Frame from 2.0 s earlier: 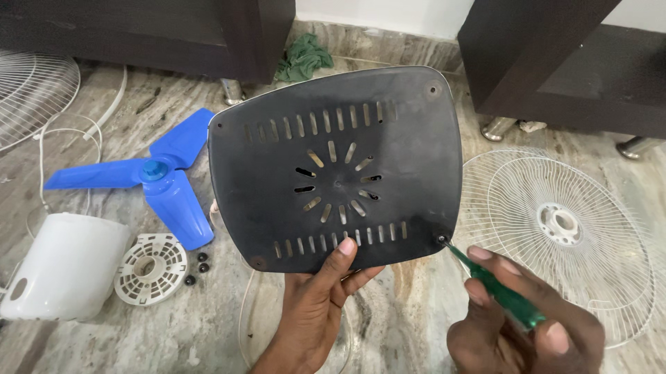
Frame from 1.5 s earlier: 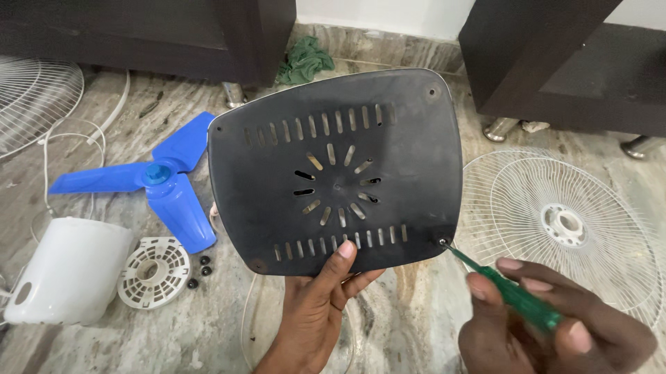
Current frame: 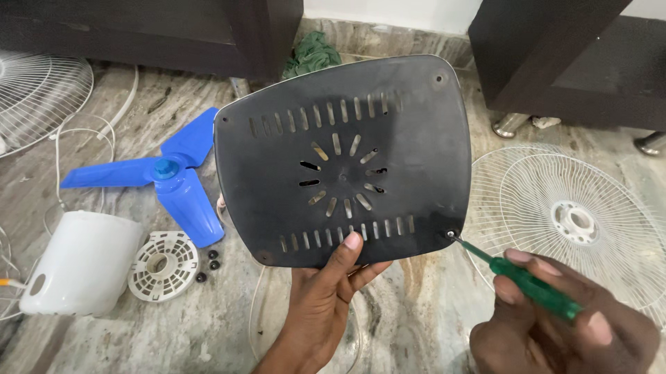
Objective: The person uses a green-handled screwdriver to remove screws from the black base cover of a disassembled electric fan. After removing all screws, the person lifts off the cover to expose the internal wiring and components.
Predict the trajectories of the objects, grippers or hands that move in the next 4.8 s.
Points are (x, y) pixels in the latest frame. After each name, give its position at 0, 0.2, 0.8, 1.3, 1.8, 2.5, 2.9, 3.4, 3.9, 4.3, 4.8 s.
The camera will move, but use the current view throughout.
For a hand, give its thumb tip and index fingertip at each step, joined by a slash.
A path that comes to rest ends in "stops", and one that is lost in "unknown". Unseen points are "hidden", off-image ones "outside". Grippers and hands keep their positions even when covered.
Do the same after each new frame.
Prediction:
white fan body with black base cover: (343, 164) (344, 168) (346, 163) (344, 168) (344, 171) (344, 163) (342, 152) (338, 150) (341, 146) (345, 131) (350, 134)
green-handled screwdriver: (526, 283) (513, 288) (514, 276) (513, 292) (500, 294) (499, 281) (511, 281) (509, 261) (544, 231) (552, 214) (535, 229)
left hand: (353, 233)/(332, 217) (352, 239)/(333, 213) (353, 234)/(336, 211) (356, 246)/(346, 220) (362, 255)/(354, 229) (357, 247)/(356, 227) (354, 248)/(346, 217) (348, 236)/(361, 226) (348, 233)/(366, 223) (355, 218)/(373, 210) (352, 216)/(370, 208)
right hand: (530, 286)/(559, 261) (521, 309)/(533, 278) (500, 282)/(573, 283) (489, 292)/(569, 318) (486, 300)/(531, 321) (495, 293)/(546, 312) (495, 283)/(561, 306) (498, 273)/(550, 288) (527, 224)/(592, 229) (525, 215)/(624, 217) (529, 230)/(602, 244)

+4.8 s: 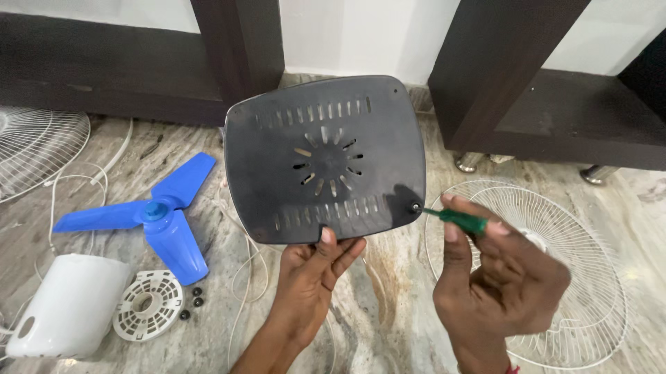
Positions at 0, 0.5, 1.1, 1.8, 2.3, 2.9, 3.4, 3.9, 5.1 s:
white fan body with black base cover: (326, 161) (322, 157) (311, 154) (320, 163) stops
green-handled screwdriver: (458, 219) (457, 226) (433, 228) (439, 236) (439, 228) (439, 230) (435, 233) (441, 233) (442, 235)
left hand: (329, 226)/(346, 222) (320, 226)/(337, 225) (315, 223)/(332, 224) (326, 228)/(337, 227) stops
right hand: (456, 221)/(500, 224) (458, 230)/(493, 234) (435, 240)/(460, 241) (431, 241)/(460, 241) (427, 234)/(460, 224) (437, 236)/(456, 233) (430, 241)/(459, 236) (442, 241)/(464, 229) (436, 242)/(462, 236)

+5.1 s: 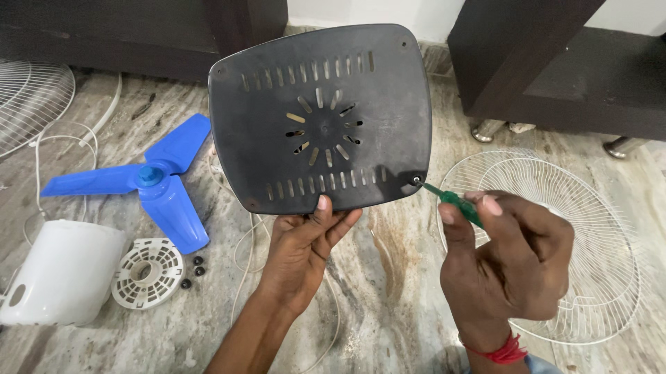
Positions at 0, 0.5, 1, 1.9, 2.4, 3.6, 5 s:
green-handled screwdriver: (457, 204) (460, 198) (461, 204) (476, 202) (507, 200) (441, 216) (490, 214)
right hand: (450, 211)/(481, 204) (456, 208)/(490, 201) (456, 206)/(498, 192) (465, 205)/(507, 188) (451, 190)/(489, 161) (420, 197)/(423, 178) (485, 204)/(519, 194)

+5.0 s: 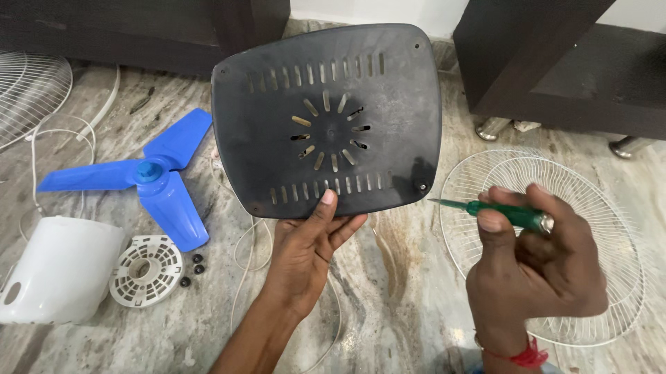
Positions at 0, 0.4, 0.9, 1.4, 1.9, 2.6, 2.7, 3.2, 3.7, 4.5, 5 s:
green-handled screwdriver: (499, 213) (491, 220) (488, 219) (488, 214) (478, 208) (484, 202) (484, 202) (480, 200) (476, 203) (447, 210) (457, 211)
right hand: (495, 202)/(530, 193) (481, 207)/(516, 207) (472, 208)/(512, 207) (467, 196)/(527, 198) (472, 210)/(514, 205) (476, 207)/(533, 202) (477, 209)/(532, 200) (474, 200)/(533, 192) (472, 213)/(516, 199) (415, 198)/(423, 178) (413, 201)/(434, 176)

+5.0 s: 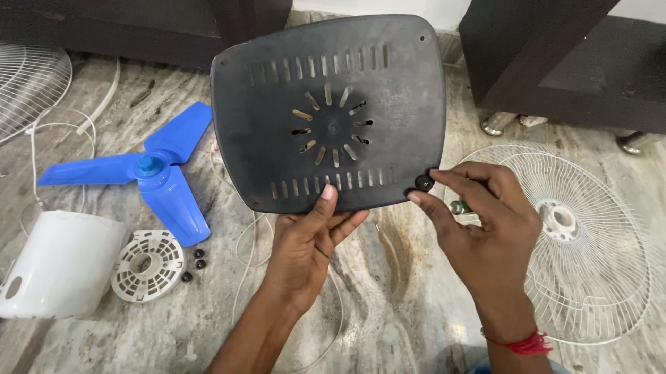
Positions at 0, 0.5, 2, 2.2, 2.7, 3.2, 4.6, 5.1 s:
white fan body with black base cover: (328, 116) (334, 122) (340, 175) (341, 178) (333, 189) stops
green-handled screwdriver: (460, 207) (480, 214) (454, 208) (443, 211) (418, 214) (393, 225) (378, 264) (365, 268)
black rubber foot with screw: (424, 183) (437, 177) (415, 194) (405, 198) (384, 206) (354, 220) (336, 256) (330, 257)
left hand: (330, 189)/(343, 186) (334, 191)/(347, 187) (329, 223)/(331, 221) (329, 224)/(331, 223) (326, 231)/(327, 233) (316, 230)/(313, 220) (330, 259)/(334, 253) (324, 256)/(326, 255)
right hand: (415, 197)/(437, 171) (432, 189)/(449, 170) (408, 201)/(414, 185) (400, 206)/(404, 191) (381, 212)/(385, 195) (357, 228)/(360, 211) (344, 265)/(344, 250) (330, 268)/(332, 247)

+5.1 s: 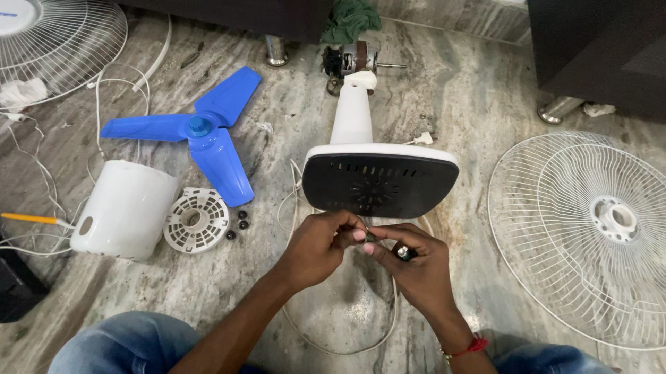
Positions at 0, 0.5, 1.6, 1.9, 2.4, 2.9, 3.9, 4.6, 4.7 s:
white fan body with black base cover: (375, 164) (375, 164) (375, 164) (375, 164) (375, 164) (375, 164) (388, 158) stops
green-handled screwdriver: (403, 251) (405, 250) (394, 256) (397, 255) (421, 243) (474, 227) (472, 217) stops
black rubber foot with screw: (368, 237) (374, 235) hidden hidden hidden hidden (238, 232) stops
left hand: (360, 234)/(361, 233) (366, 235)/(365, 228) (234, 214)/(228, 209) (232, 217)/(227, 212) (253, 202)/(243, 204) (305, 194)/(289, 174) (330, 197)/(316, 174) (332, 199)/(317, 175) (334, 203)/(321, 175)
right hand: (365, 248)/(370, 226) (373, 247)/(379, 221) (366, 251)/(367, 236) (367, 249)/(368, 236) (393, 234)/(398, 219) (444, 216)/(460, 194) (442, 218)/(458, 186) (440, 216)/(457, 192) (440, 216)/(457, 192)

